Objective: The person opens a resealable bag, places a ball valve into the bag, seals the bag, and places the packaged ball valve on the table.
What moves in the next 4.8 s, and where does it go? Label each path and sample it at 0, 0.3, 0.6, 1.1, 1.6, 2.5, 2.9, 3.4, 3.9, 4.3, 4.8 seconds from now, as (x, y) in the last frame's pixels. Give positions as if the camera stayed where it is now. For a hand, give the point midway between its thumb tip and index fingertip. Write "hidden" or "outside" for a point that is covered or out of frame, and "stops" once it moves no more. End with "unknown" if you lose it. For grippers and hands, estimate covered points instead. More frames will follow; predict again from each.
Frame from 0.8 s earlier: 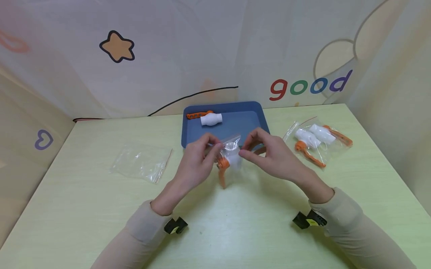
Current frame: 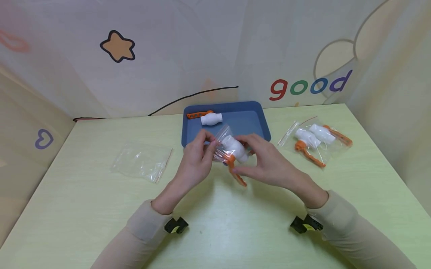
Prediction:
clear zip bag containing a ball valve: (232, 152) (234, 153) (236, 153) (245, 155) (260, 156) (285, 159) (288, 157) (289, 154) (292, 150) (292, 150) (295, 148)
left hand: (220, 143) (221, 144) (224, 147) (229, 150) (222, 151) (213, 156) (210, 158) (208, 158) (206, 159) (202, 158) (196, 157)
right hand: (234, 154) (234, 154) (237, 154) (246, 156) (261, 156) (285, 162) (289, 155) (288, 154) (290, 149) (290, 149) (281, 151)

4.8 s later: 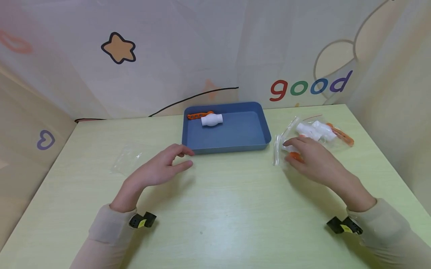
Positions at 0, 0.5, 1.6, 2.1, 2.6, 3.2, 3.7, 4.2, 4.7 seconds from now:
clear resealable bag: (133, 161) (133, 161) (161, 165) (162, 166) (163, 166) (166, 166) (172, 167) (178, 166) (190, 170)
left hand: (196, 158) (181, 153) (177, 169) (177, 164) (179, 163) (180, 162) (182, 163) (187, 163) (199, 166)
right hand: (282, 152) (279, 157) (278, 164) (277, 165) (278, 165) (277, 165) (275, 166) (272, 165) (265, 163)

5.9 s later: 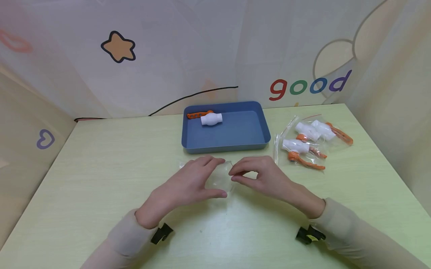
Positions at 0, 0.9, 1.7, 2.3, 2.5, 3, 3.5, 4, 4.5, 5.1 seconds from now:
left hand: (226, 175) (229, 174) (224, 172) (221, 171) (220, 171) stops
right hand: (232, 176) (227, 173) (229, 171) (230, 169) (234, 160) (233, 141) (227, 129) (220, 125) (216, 123) (217, 128)

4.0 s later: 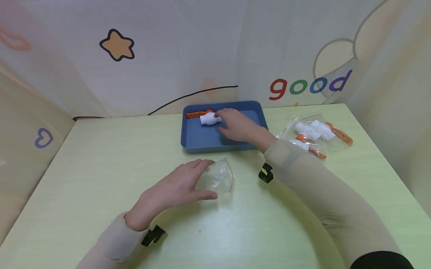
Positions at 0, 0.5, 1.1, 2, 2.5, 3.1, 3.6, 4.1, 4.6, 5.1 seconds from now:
clear resealable bag: hidden hidden (215, 178) (216, 178) (215, 178) (213, 176) (206, 168) (199, 162) (203, 161) (209, 161)
white ball valve with orange handle: (209, 117) (209, 118) (211, 123) (212, 129) (212, 129) (219, 129) (231, 131) (239, 137) (235, 147) (228, 152)
right hand: (219, 124) (216, 122) (216, 127) (221, 132) (222, 130) (229, 128) (242, 129) (250, 133) (246, 143) (239, 149)

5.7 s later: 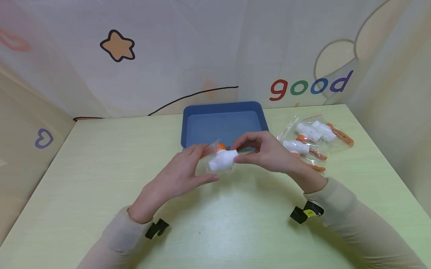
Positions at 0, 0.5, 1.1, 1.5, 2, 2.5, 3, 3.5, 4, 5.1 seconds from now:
white ball valve with orange handle: (222, 158) (217, 160) (214, 160) (211, 157) (213, 157) (213, 156) (217, 168) (222, 165) stops
left hand: (217, 161) (219, 159) (219, 160) (216, 157) (217, 158) (219, 155) (206, 139) (203, 141) (204, 143) (208, 145)
right hand: (234, 154) (230, 157) (228, 155) (236, 160) (229, 161) (231, 154) (234, 148) (240, 145) (243, 145) (244, 150)

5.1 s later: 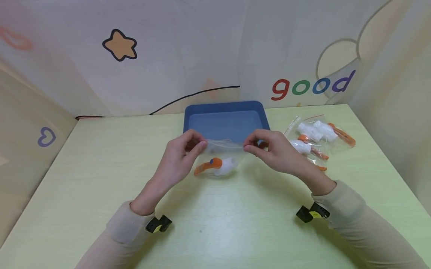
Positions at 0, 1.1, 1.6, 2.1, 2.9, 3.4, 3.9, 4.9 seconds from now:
clear resealable bag: (220, 158) (219, 160) (222, 159) (226, 160) (225, 163) (226, 163) (227, 165) (227, 168)
white ball valve with orange handle: (222, 166) (221, 167) (226, 166) (231, 165) (227, 168) (229, 167) (230, 168) (228, 171)
left hand: (209, 144) (217, 147) (217, 146) (218, 146) (220, 149) (220, 149) (225, 152) (225, 154)
right hand: (245, 149) (243, 148) (242, 147) (243, 149) (239, 152) (236, 153) (237, 155) (232, 155)

